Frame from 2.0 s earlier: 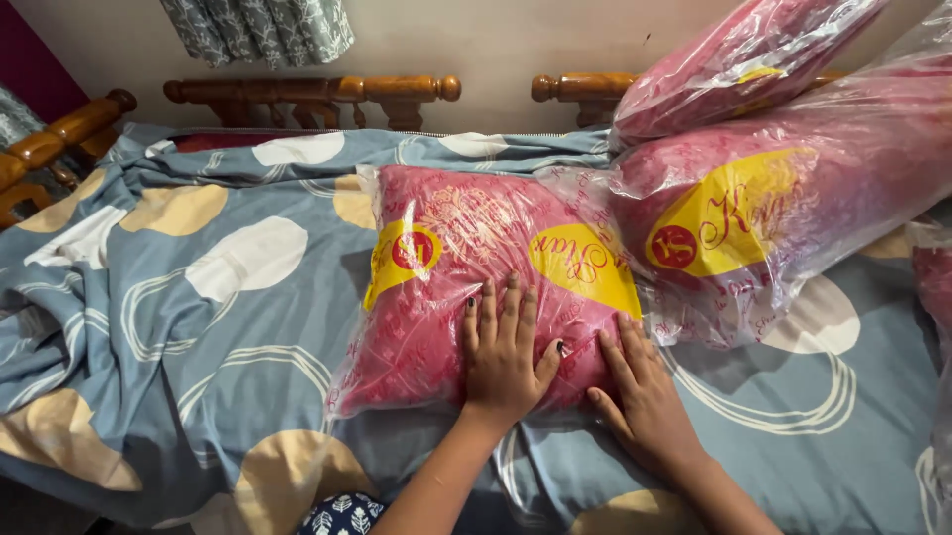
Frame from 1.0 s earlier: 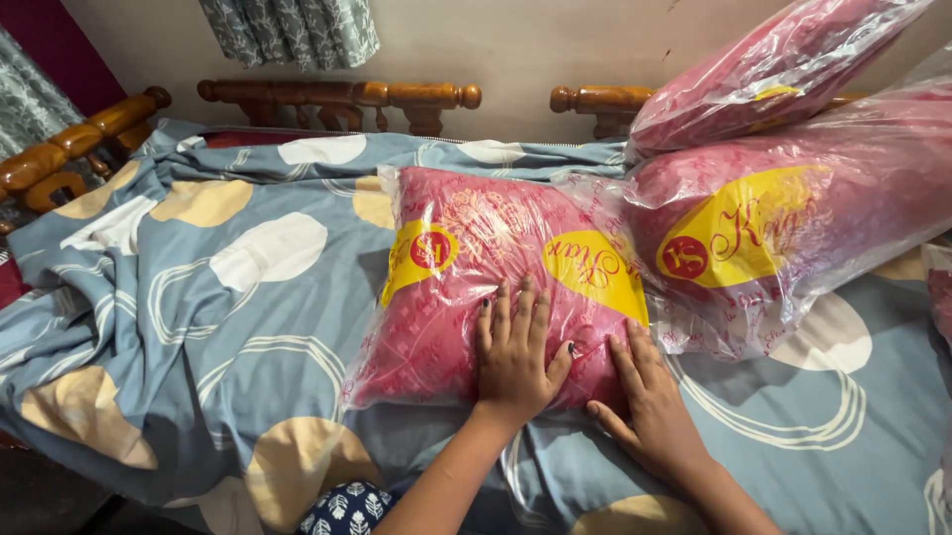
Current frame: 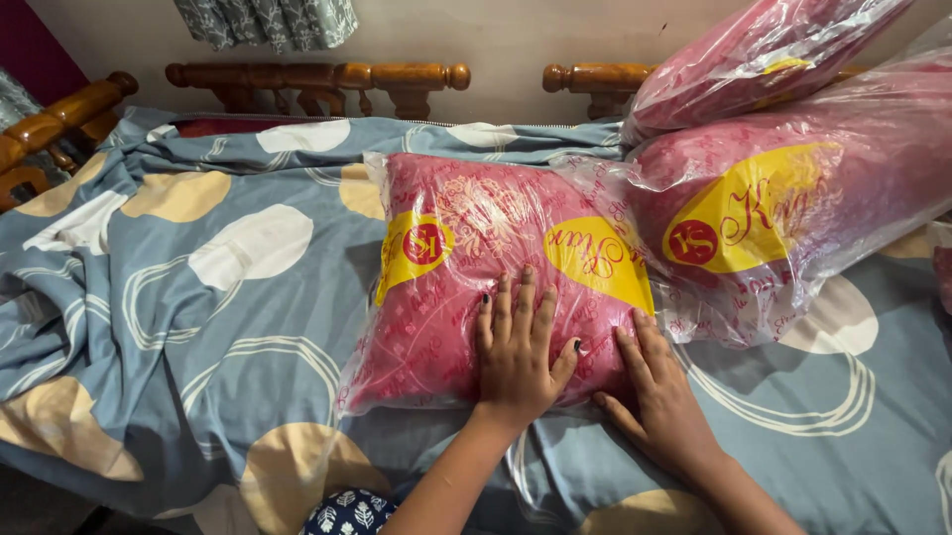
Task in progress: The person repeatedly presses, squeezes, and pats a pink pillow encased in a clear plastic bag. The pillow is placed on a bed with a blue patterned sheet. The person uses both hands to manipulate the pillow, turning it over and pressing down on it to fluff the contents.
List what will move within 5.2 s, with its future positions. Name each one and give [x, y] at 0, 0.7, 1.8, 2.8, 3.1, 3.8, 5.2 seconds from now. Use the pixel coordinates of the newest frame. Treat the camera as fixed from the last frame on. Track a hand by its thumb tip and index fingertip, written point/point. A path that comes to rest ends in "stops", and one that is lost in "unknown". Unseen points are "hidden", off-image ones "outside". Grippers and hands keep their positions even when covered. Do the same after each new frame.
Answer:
small square pink pillow in clear plastic bag: [503, 282] [519, 302] [571, 340] [577, 329] [571, 328] [566, 331] [524, 293]
left hand: [574, 344]/[548, 287] [461, 326]/[433, 293] [586, 351]/[575, 286] [578, 355]/[568, 292] [580, 357]/[572, 294] [583, 382]/[570, 314] [450, 394]/[462, 308]
right hand: [598, 398]/[622, 327] [688, 362]/[664, 302] [588, 389]/[594, 327] [693, 380]/[755, 298] [607, 372]/[625, 306] [594, 394]/[603, 325] [634, 379]/[649, 359]

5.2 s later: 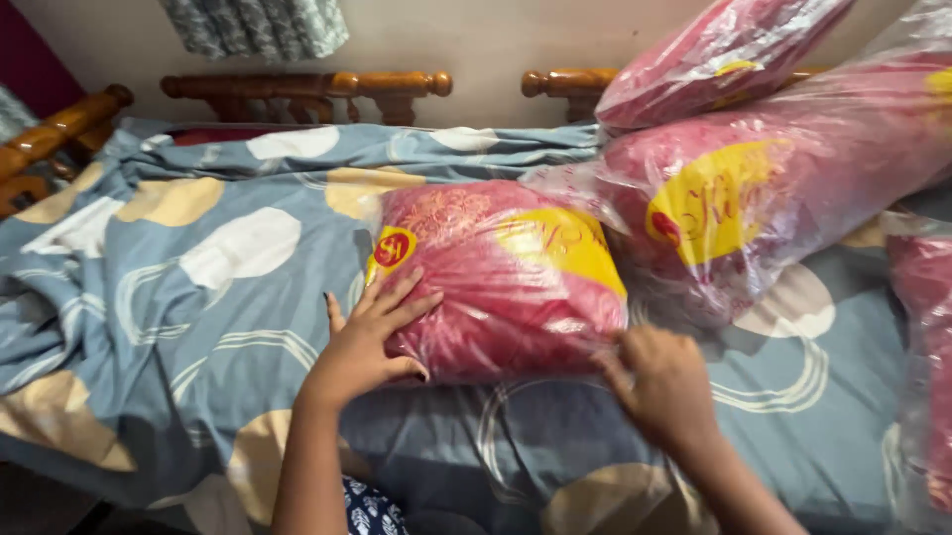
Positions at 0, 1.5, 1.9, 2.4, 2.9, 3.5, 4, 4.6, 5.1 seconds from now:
small square pink pillow in clear plastic bag: [498, 282] [472, 226] [430, 287] [445, 270] [450, 250] [435, 287] [447, 263] [447, 244] [428, 325]
left hand: [429, 381]/[439, 298] [465, 314]/[474, 262] [277, 293]/[227, 268] [432, 367]/[428, 275] [424, 291]/[432, 270] [427, 319]/[396, 284] [401, 309]/[408, 264] [407, 301]/[409, 261] [413, 397]/[398, 295]
right hand: [604, 361]/[620, 342] [535, 307]/[518, 269] [453, 433]/[417, 341] [476, 371]/[463, 289] [477, 278]/[478, 259] [427, 452]/[428, 354] [475, 341]/[459, 262] [488, 302]/[473, 263] [519, 471]/[471, 334]

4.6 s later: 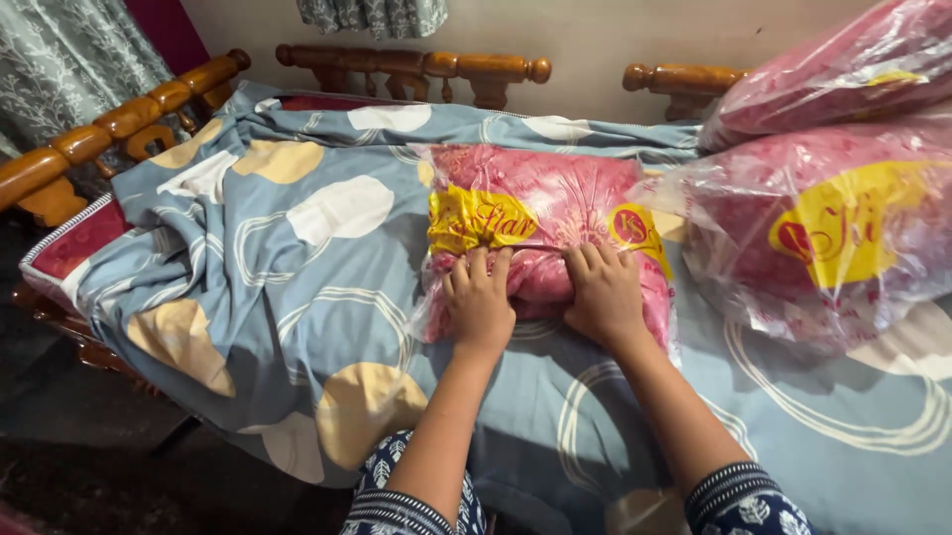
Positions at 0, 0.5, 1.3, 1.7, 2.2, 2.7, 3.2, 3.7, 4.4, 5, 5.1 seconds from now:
small square pink pillow in clear plastic bag: [544, 238] [524, 312] [518, 270] [539, 264] [572, 286] [575, 263] [573, 260] [540, 271] [570, 260] [542, 262] [539, 257]
left hand: [498, 288]/[506, 250] [498, 379]/[502, 279] [512, 273]/[508, 263] [500, 351]/[511, 276] [526, 368]/[506, 258] [526, 313]/[525, 270] [546, 339]/[524, 258] [556, 370]/[561, 276] [532, 347]/[543, 273] [584, 325]/[597, 297] [584, 327]/[593, 308]
right hand: [577, 300]/[568, 259] [620, 464]/[587, 323] [557, 277]/[573, 256] [565, 347]/[583, 303] [570, 398]/[592, 283] [600, 302]/[590, 280] [596, 348]/[610, 287] [592, 428]/[577, 402] [691, 375]/[735, 313] [639, 442]/[612, 417] [661, 415]/[644, 395]

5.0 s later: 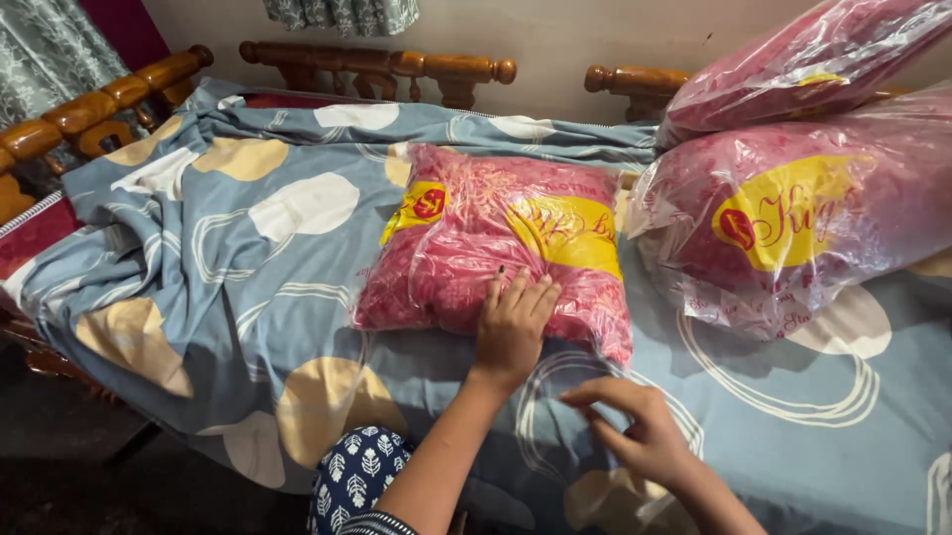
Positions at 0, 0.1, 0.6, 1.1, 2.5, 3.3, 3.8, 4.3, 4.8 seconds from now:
small square pink pillow in clear plastic bag: [503, 250] [500, 245] [516, 267] [520, 273] [515, 268] [521, 278] stops
left hand: [543, 311]/[556, 283] [544, 313]/[553, 294] [594, 375]/[599, 311] [461, 297]/[417, 263] [463, 279]/[442, 241] [510, 249]/[488, 211] [507, 254]/[485, 223] [506, 250]/[488, 224] [506, 249]/[490, 233]
right hand: [595, 421]/[569, 398] [615, 394]/[599, 376] [602, 392]/[613, 313] [589, 392]/[592, 317] [488, 247]/[484, 216] [541, 275]/[561, 231] [537, 275]/[554, 234] [533, 269]/[550, 235] [534, 266]/[546, 240]

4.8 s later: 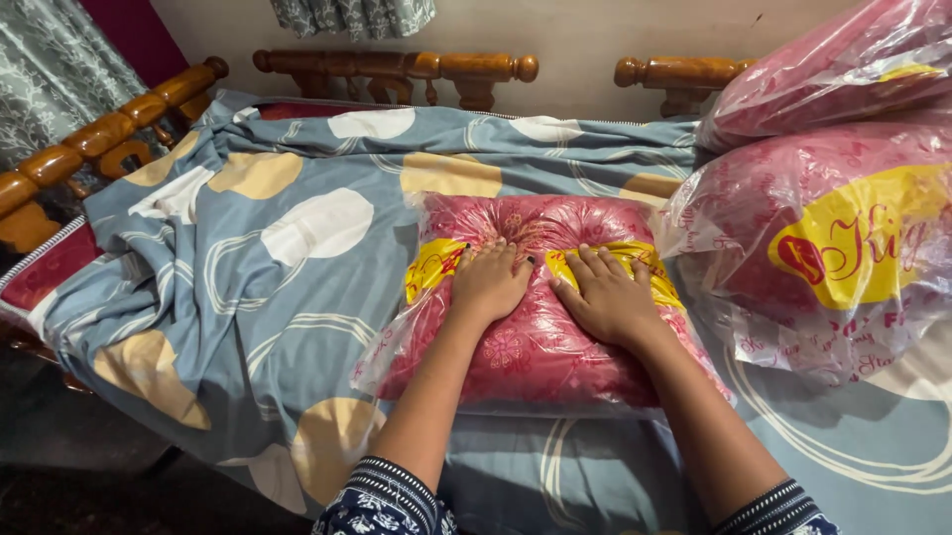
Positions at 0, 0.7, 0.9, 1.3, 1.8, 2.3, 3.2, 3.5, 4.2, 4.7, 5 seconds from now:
small square pink pillow in clear plastic bag: [541, 297] [541, 301] [540, 302] [547, 301] [537, 302] [497, 319] [489, 319] stops
left hand: [527, 263]/[510, 245] [530, 276]/[508, 245] [532, 278]/[506, 245] [535, 278]/[510, 236] [485, 269]/[491, 250] [439, 280]/[421, 246] [465, 312]/[447, 269] [468, 315]/[452, 275] [474, 316]/[457, 279] [473, 317]/[457, 275] [470, 305]/[450, 260]
right hand: [558, 284]/[572, 252] [554, 299]/[574, 253] [552, 302]/[572, 253] [565, 299]/[585, 251] [670, 394]/[683, 339] [569, 518]/[546, 468] [492, 341]/[504, 283] [493, 339]/[503, 286] [495, 339]/[508, 287] [492, 343]/[502, 289] [502, 339]/[513, 283]

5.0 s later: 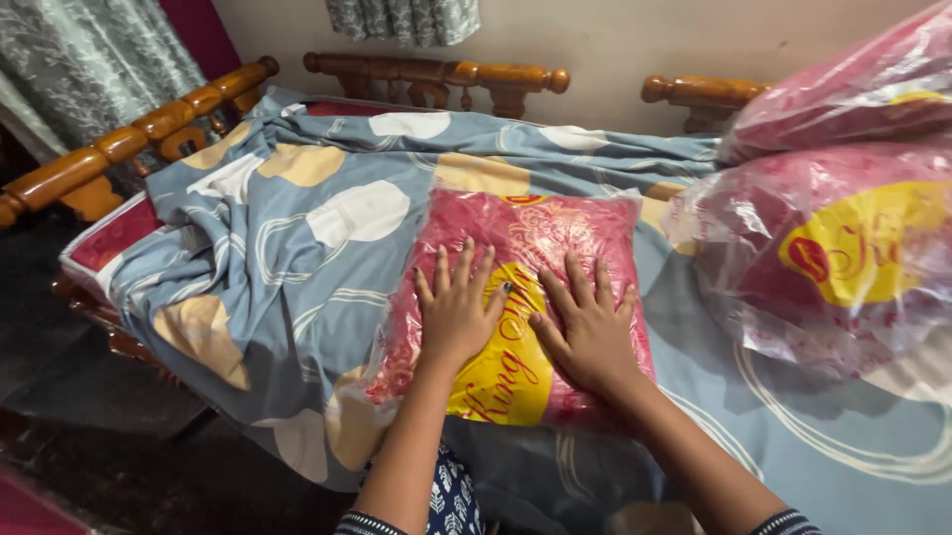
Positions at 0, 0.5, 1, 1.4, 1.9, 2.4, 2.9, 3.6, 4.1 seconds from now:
small square pink pillow in clear plastic bag: [518, 305] [517, 302] [584, 304] [593, 300] [590, 280] [590, 284] [590, 281] [594, 271] [576, 301]
left hand: [504, 291]/[488, 248] [529, 322]/[516, 286] [605, 418]/[626, 317] [603, 393]/[619, 326] [605, 345]/[610, 323] [631, 408]/[636, 320] [525, 387]/[503, 272] [528, 326]/[534, 317] [650, 426]/[647, 370]
right hand: [534, 321]/[547, 271] [604, 421]/[596, 357] [693, 419]/[685, 347] [645, 408]/[646, 332] [642, 352]/[630, 323] [645, 367]/[640, 314] [588, 405]/[602, 314] [597, 371]/[605, 311] [755, 337]/[756, 303]

